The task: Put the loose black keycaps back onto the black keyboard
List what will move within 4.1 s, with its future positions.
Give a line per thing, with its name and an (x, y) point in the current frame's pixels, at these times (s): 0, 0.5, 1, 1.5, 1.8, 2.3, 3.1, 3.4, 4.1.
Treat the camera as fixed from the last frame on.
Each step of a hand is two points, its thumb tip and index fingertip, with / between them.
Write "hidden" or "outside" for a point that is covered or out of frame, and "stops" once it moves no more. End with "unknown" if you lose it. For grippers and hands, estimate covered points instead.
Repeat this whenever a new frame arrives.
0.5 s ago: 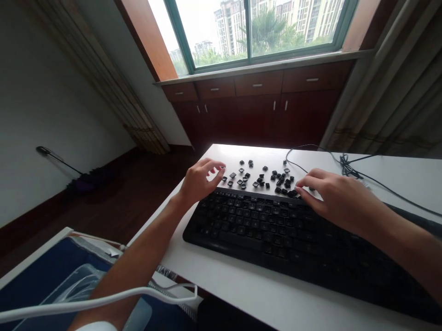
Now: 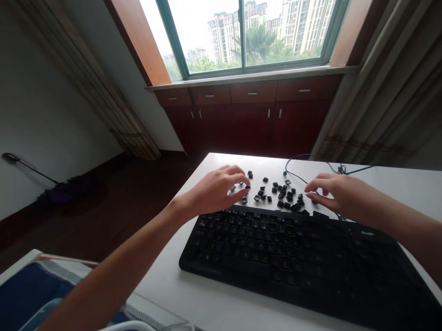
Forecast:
wide black keycap: (320, 215) (320, 215) (320, 215) (312, 201) (310, 200) (308, 199) (302, 192) (297, 188) (296, 186)
left hand: (248, 192)/(251, 188) (273, 200)/(295, 208) (269, 199)/(292, 211) (272, 205)/(287, 207) (275, 208)/(287, 203) (278, 204)/(284, 195) (292, 205)/(301, 192) (292, 193)/(297, 185) (295, 191)/(301, 182)
right hand: (309, 194)/(307, 196) (306, 206)/(300, 204) (319, 211)/(318, 206) (311, 209)/(313, 203) (303, 213)/(314, 202) (303, 208)/(312, 201) (310, 197)/(303, 194) (304, 182)/(296, 195) (306, 193)/(291, 181)

